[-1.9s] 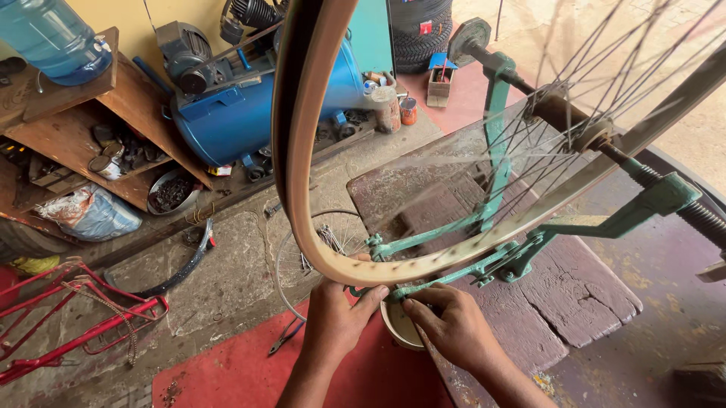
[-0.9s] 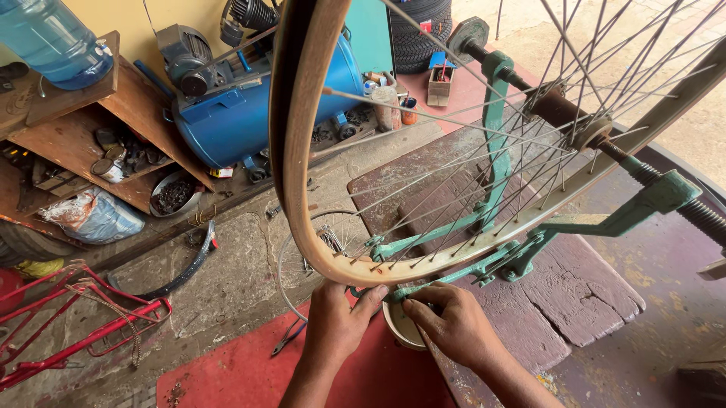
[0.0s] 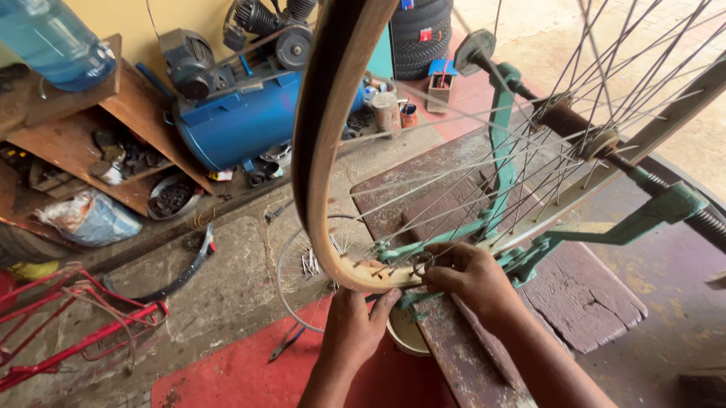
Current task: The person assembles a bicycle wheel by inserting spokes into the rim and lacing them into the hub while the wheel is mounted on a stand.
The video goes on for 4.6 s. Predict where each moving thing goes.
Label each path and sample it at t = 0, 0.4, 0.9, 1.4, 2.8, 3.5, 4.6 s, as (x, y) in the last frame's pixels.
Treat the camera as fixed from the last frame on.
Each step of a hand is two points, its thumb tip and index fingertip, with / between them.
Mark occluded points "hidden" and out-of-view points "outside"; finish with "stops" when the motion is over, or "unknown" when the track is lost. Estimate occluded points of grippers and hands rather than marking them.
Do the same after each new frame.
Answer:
small ring-shaped spoke wrench: (422, 266) (424, 269) (420, 256) (419, 238) (412, 234) (378, 220) (376, 222)
left hand: (396, 293)/(381, 270) (396, 294)/(380, 272) (393, 273)/(377, 249) (387, 255)/(370, 230) (381, 251)/(366, 228) (380, 254)/(367, 231) (378, 254)/(366, 236)
right hand: (429, 271)/(426, 249) (429, 271)/(429, 255) (420, 257)/(425, 245) (412, 243)/(420, 238) (408, 240)/(412, 224) (382, 225)/(379, 210) (375, 231)/(371, 212)

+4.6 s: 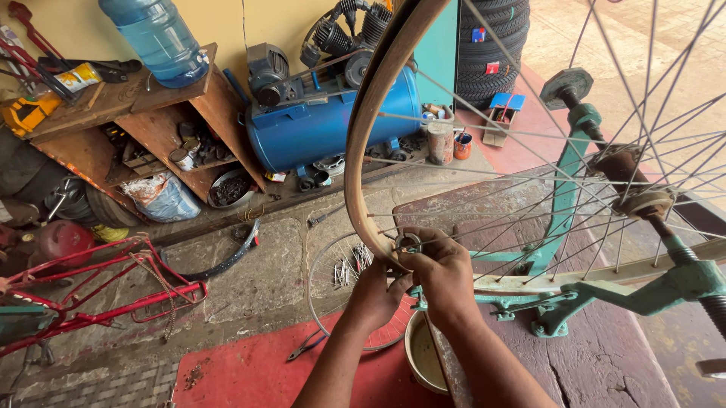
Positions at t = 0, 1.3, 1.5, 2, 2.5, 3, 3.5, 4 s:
small ring-shaped spoke wrench: (408, 245) (413, 255) hidden hidden hidden (444, 267) hidden hidden
right hand: (406, 254)/(406, 235) (415, 245)/(417, 248) (407, 246)/(414, 254) (396, 241)/(418, 258) (429, 255)/(433, 248) (439, 272)/(445, 256) (428, 258)/(448, 264) (426, 259)/(445, 271)

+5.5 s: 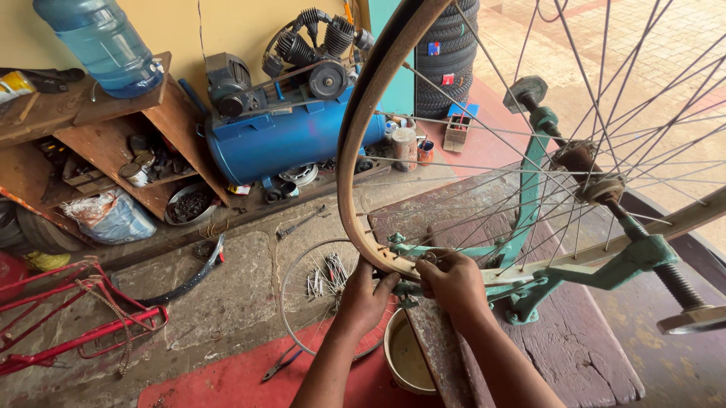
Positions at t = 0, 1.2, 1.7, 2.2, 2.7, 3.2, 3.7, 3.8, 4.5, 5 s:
spoked bicycle wheel: (584, 168) (572, 162) (568, 168) (568, 169) (568, 169) (572, 169) (565, 176) (563, 178) (564, 177) (570, 174)
small ring-shaped spoke wrench: (429, 260) (423, 270) (421, 278) (422, 278) (422, 279) stops
left hand: (395, 275)/(382, 250) (356, 195)/(344, 174) (382, 279)/(368, 252) (386, 279)/(374, 255) (363, 239)/(349, 219) (355, 235)/(347, 220) (357, 235)/(367, 237) (370, 235)/(378, 238) (377, 236)/(384, 239) (313, 195)/(336, 199)
right hand: (418, 262)/(421, 261) (401, 309)/(410, 280) (401, 308)/(413, 291) (399, 310)/(412, 290) (399, 311)/(407, 280) (399, 308)/(404, 281) (396, 310)/(401, 283) stops

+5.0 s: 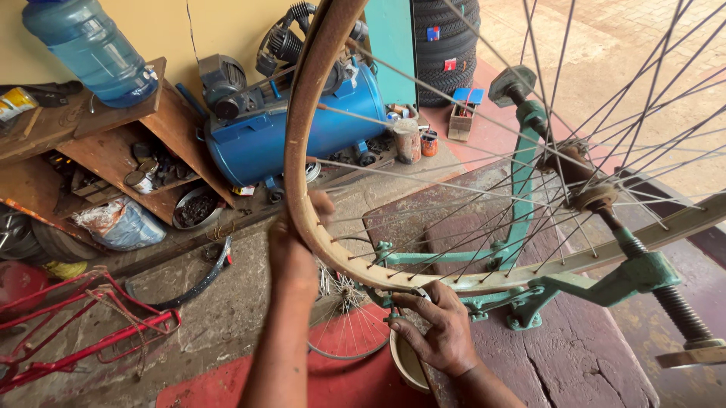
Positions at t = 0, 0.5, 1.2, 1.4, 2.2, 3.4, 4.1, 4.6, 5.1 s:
left hand: (299, 204)/(324, 207) (362, 285)/(363, 277) (379, 288)/(363, 263) (376, 286)/(371, 269) (355, 258)/(344, 235) (339, 222)/(347, 223) (365, 292)/(351, 261) (379, 289)/(366, 257) (379, 287)/(368, 257)

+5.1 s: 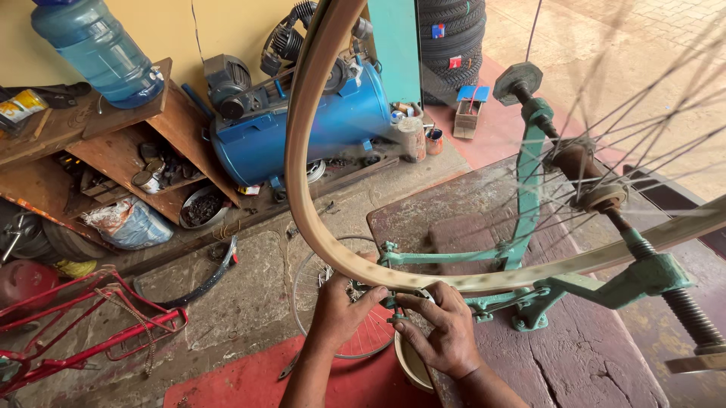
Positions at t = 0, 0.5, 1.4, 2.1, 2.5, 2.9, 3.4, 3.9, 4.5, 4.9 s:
small ring-shaped spoke wrench: (425, 295) (425, 295) (442, 287) (432, 278) (428, 288) (409, 270) (412, 267) (410, 265) (403, 263) (404, 265)
left hand: (384, 289)/(373, 259) (383, 289)/(373, 260) (387, 292)/(378, 269) (388, 289)/(380, 272) (388, 290)/(381, 274) (388, 289)/(382, 275) stops
right hand: (395, 326)/(400, 298) (396, 325)/(400, 298) (439, 297)/(436, 282) (426, 285)/(437, 272) (432, 294)/(436, 277) (418, 274)/(421, 258) (405, 268)/(409, 259) (404, 270)/(414, 267) (396, 263)/(416, 273) (399, 267)/(414, 275)

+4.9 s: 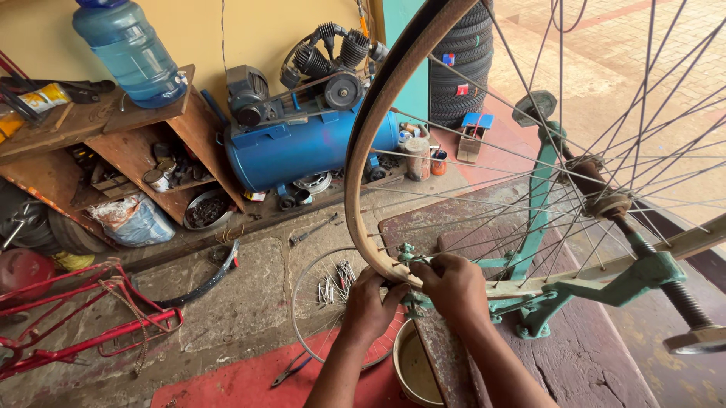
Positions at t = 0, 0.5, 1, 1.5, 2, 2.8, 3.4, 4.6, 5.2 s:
small ring-shaped spoke wrench: (420, 262) (435, 271) (417, 321) (414, 322) (413, 323) (412, 323) (412, 322) (424, 275) (420, 275)
left hand: (406, 284)/(402, 271) (405, 284)/(397, 266) (356, 205)/(340, 180) (393, 293)/(375, 260) (407, 296)/(393, 265) (407, 297)/(394, 265) (406, 293)/(392, 260) (403, 285)/(397, 267) (403, 287)/(399, 273)
right hand: (416, 263)/(428, 272) (436, 276)/(437, 276) (421, 319)/(411, 299) (420, 320)/(410, 301) (418, 321)/(408, 303) (416, 320)/(407, 305) (416, 320)/(408, 302) (431, 279)/(428, 261) (429, 277)/(430, 263)

